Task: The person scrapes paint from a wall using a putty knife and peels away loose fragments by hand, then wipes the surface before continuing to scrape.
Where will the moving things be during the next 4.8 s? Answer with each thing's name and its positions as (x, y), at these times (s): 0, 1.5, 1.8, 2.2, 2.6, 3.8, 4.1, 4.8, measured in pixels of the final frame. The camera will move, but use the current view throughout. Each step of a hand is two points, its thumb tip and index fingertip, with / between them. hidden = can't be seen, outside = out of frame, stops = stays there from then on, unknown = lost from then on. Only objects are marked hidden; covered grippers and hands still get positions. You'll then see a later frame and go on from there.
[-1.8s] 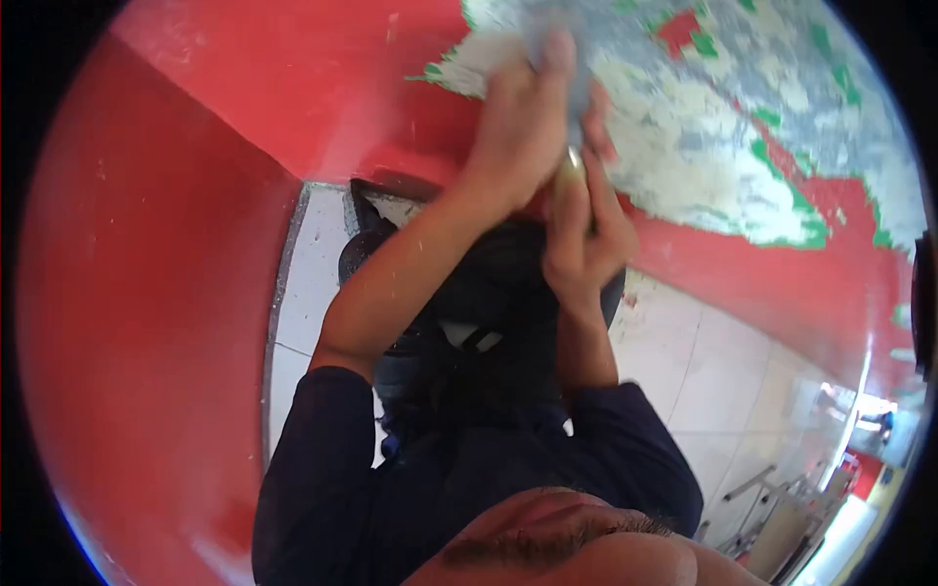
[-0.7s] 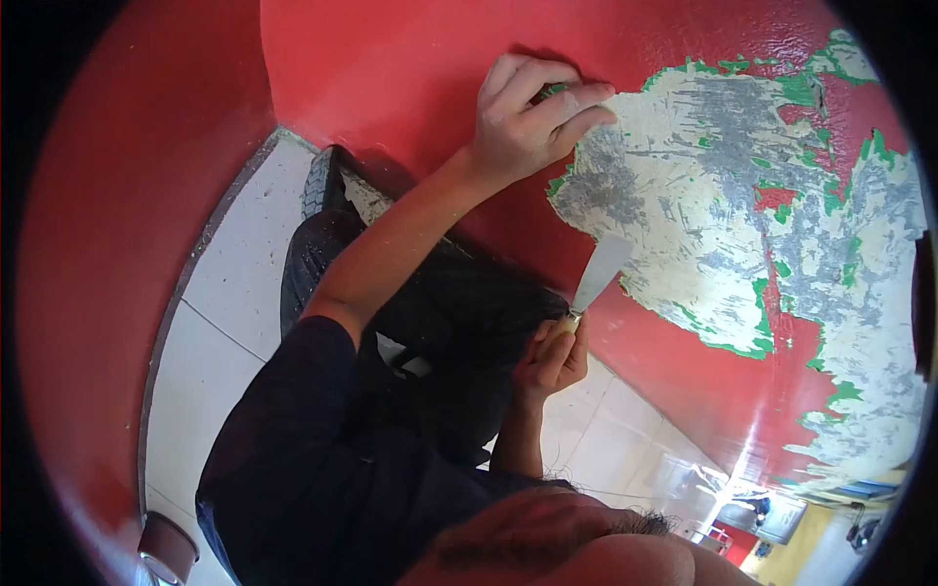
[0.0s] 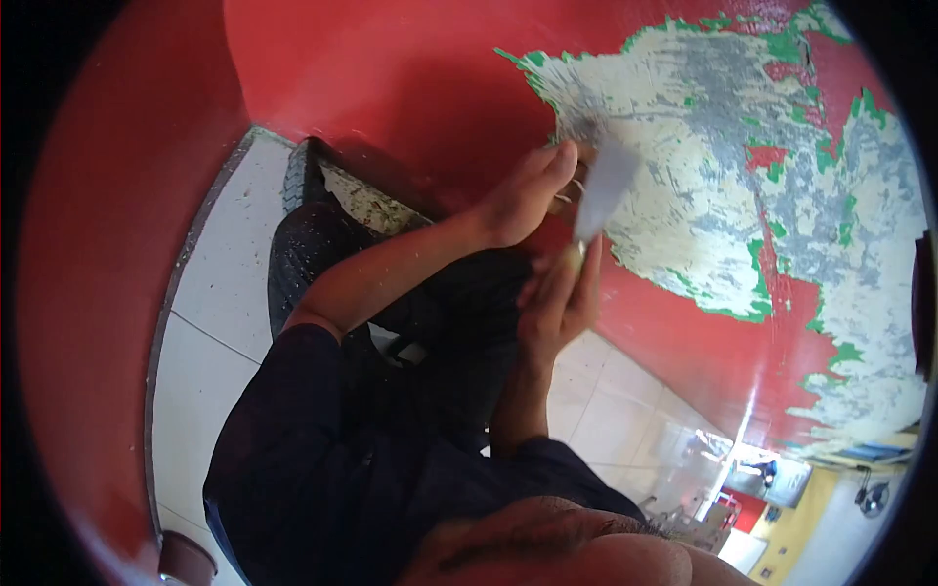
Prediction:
putty knife with pale yellow handle: (591, 220) (583, 149) (602, 147) (612, 133) (622, 135) (583, 110) (576, 132) (574, 132)
left hand: (577, 141)/(602, 164) (585, 68)/(600, 135) (610, 79)/(620, 148) (619, 67)/(637, 135) (622, 56)/(642, 125) (576, 65)/(603, 133) (563, 64)/(593, 128) (549, 64)/(581, 128)
right hand: (569, 266)/(589, 233) (569, 194)/(571, 180) (590, 196)/(588, 179) (607, 193)/(607, 178) (605, 180)/(610, 165) (585, 172)/(584, 157) (572, 188)/(577, 175) (567, 188)/(571, 174)

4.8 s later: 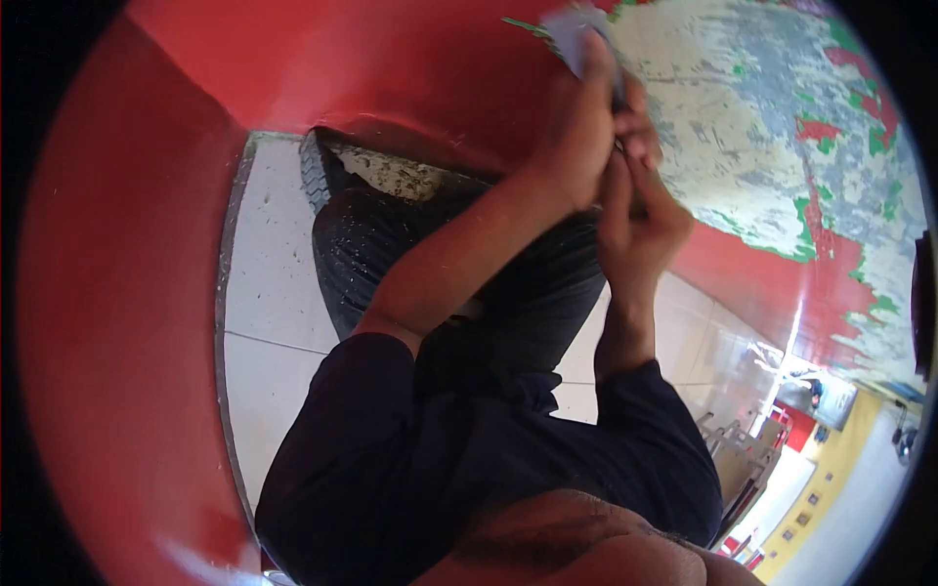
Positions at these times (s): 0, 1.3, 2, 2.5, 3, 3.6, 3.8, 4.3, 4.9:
putty knife with pale yellow handle: (613, 105) (637, 115) (712, 96) (743, 90) (759, 109) (808, 132) (782, 157) (802, 161) (763, 182)
left hand: (572, 31)/(622, 103) (645, 32)/(664, 117) (711, 4)/(722, 111) (763, 7)/(761, 107) (797, 37)/(786, 122) (843, 94)/(822, 157) (832, 93)/(803, 165) (836, 91)/(806, 159) (785, 77)/(785, 147)
right hand: (612, 165)/(613, 147) (642, 171)/(638, 151) (696, 158)/(690, 127) (717, 165)/(716, 132) (747, 168)/(746, 134) (769, 195)/(762, 163) (749, 200)/(749, 169) (768, 197)/(770, 166) (753, 218)/(759, 197)

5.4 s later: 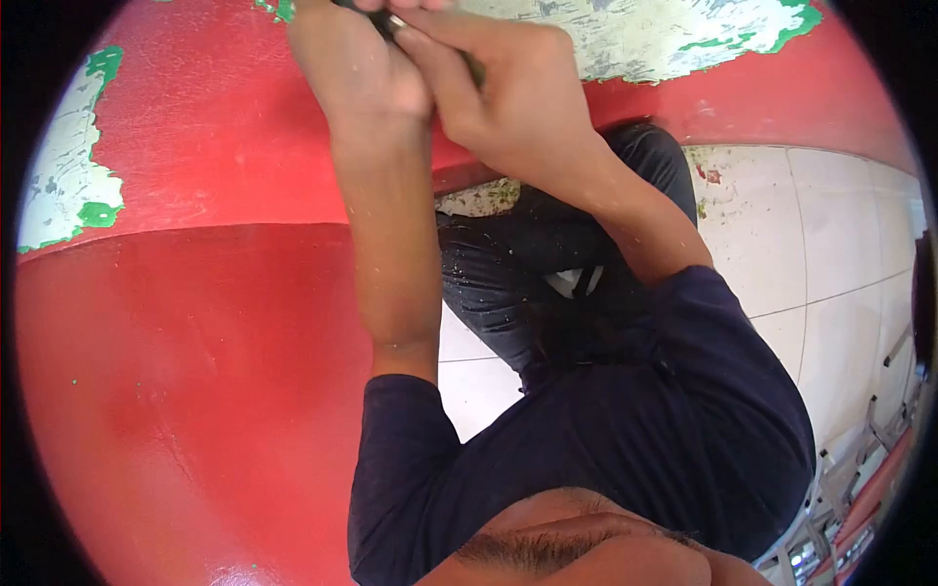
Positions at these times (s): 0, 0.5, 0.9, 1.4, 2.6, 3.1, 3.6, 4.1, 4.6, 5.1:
putty knife with pale yellow handle: (381, 21) (570, 35) (669, 121) (476, 80) (465, 94) (425, 86) (404, 35) (409, 40) (419, 37) (439, 39)
left hand: outside (495, 19)/outside outside (414, 25)/(463, 15) (408, 42)/(453, 44) (345, 28)/(399, 30) outside outside outside outside
right hand: (427, 52)/(423, 41) (604, 92)/(589, 34) (687, 160)/(671, 130) (514, 137)/(485, 66) (498, 133)/(479, 115) (467, 132)/(442, 85) (457, 88)/(440, 37) (459, 91)/(443, 46) (468, 79)/(453, 33) (470, 74)/(451, 42)

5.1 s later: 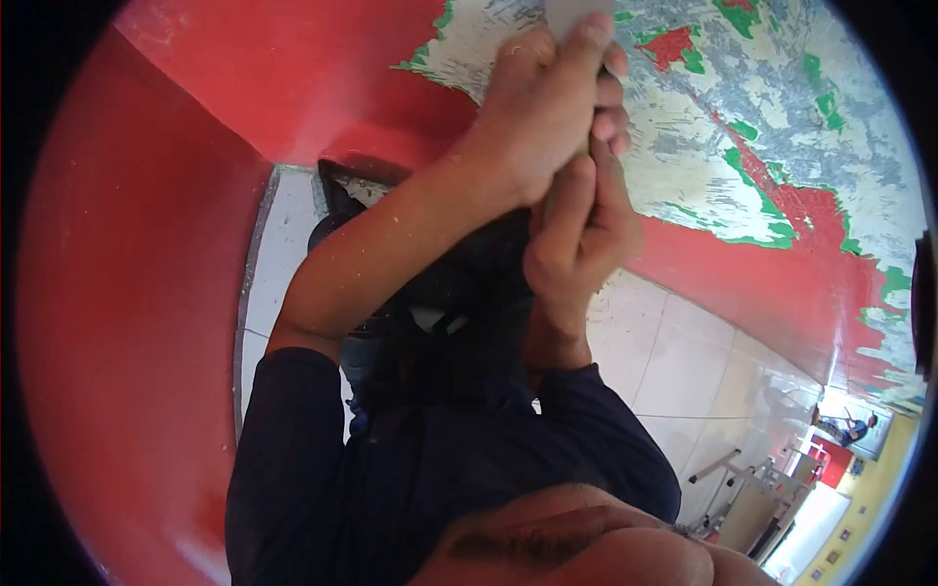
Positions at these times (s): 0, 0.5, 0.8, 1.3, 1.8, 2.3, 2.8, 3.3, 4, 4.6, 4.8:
putty knife with pale yellow handle: (586, 103) (590, 91) (575, 92) (579, 65) (608, 55) (591, 68) (604, 86) (620, 107) (658, 32) (512, 270) (541, 268)
left hand: outside/(614, 58) outside/(622, 49) (599, 6)/(610, 62) outside/(608, 34) outside/(624, 31) outside/(614, 43) (636, 8)/(646, 67) (654, 30)/(660, 95) outside outside (565, 134)/(590, 96)
right hand: (576, 147)/(580, 106) (589, 124)/(597, 77) (584, 122)/(586, 82) (580, 113)/(581, 73) (598, 127)/(598, 77) (583, 123)/(585, 78) (610, 148)/(611, 108) (624, 165)/(624, 122) (650, 119)/(657, 55) (523, 297)/(518, 275) (539, 300)/(542, 277)

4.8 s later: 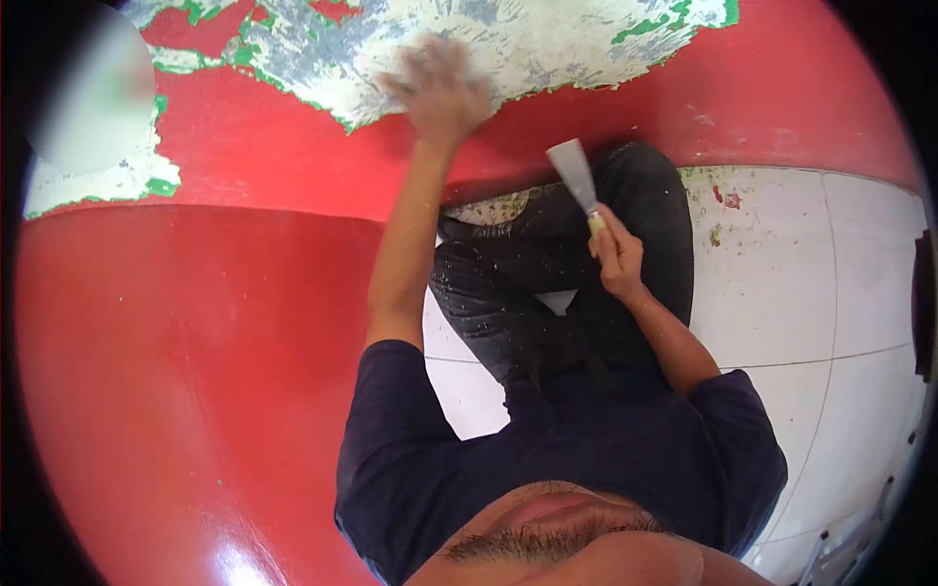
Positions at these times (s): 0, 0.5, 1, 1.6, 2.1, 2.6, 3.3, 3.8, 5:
putty knife with pale yellow handle: (585, 198) (610, 195) (494, 182) (441, 132) (461, 131) (475, 132) (461, 132) (466, 131) (478, 133)
left hand: (473, 76)/(436, 43) (506, 150)/(488, 133) (446, 148)/(482, 138) (418, 127)/(434, 135) (441, 131)/(458, 138) (458, 132)/(473, 141) (454, 135)/(474, 138) (458, 136)/(477, 138) (462, 136)/(480, 142)
right hand: (602, 232)/(594, 207) (621, 235)/(617, 207) (520, 210)/(504, 178) (479, 149)/(455, 140) (494, 151)/(471, 137) (506, 152)/(493, 143) (493, 149)/(481, 143) (504, 154)/(495, 143) (503, 155)/(492, 146)

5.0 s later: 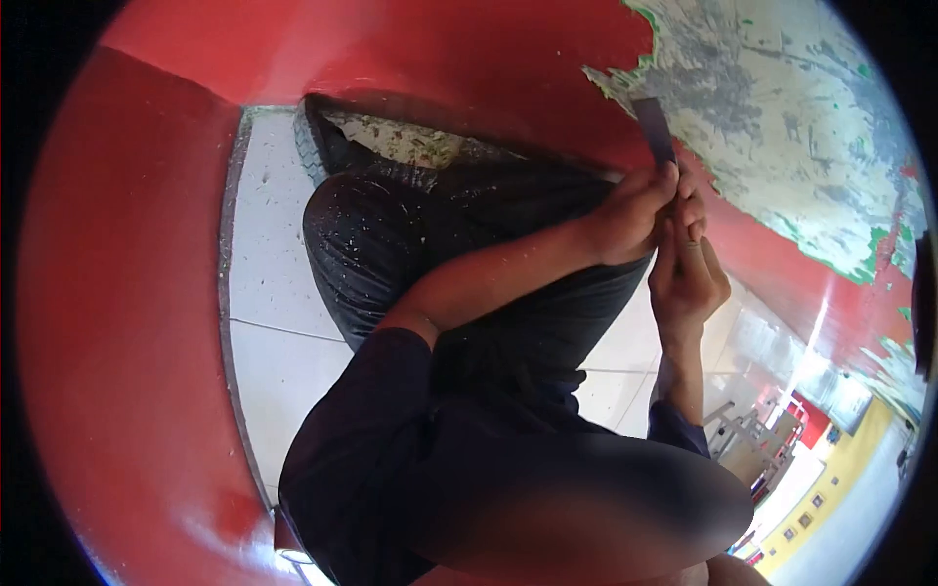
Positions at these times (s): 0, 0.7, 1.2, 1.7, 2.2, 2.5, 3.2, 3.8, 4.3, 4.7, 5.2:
putty knife with pale yellow handle: (667, 168) (653, 149) (661, 157) (629, 122) (652, 134) (660, 134) (669, 155) (669, 153) stops
left hand: (656, 154)/(669, 189) (652, 139)/(670, 173) (661, 153)/(674, 187) (633, 122)/(654, 157) (657, 125)/(676, 159) (667, 132)/(685, 167) (663, 139)/(681, 174) (667, 137)/(683, 171) (656, 137)/(676, 172) (664, 141)/(679, 181) (672, 147)/(686, 185)
right hand: (664, 216)/(669, 201) (660, 202)/(660, 195) (670, 218)/(673, 207) (654, 200)/(655, 186) (665, 198)/(666, 183) (672, 202)/(676, 185) (669, 212)/(670, 194) (667, 208)/(672, 188) (662, 216)/(667, 198) (672, 217)/(675, 206) (678, 219)/(684, 203)

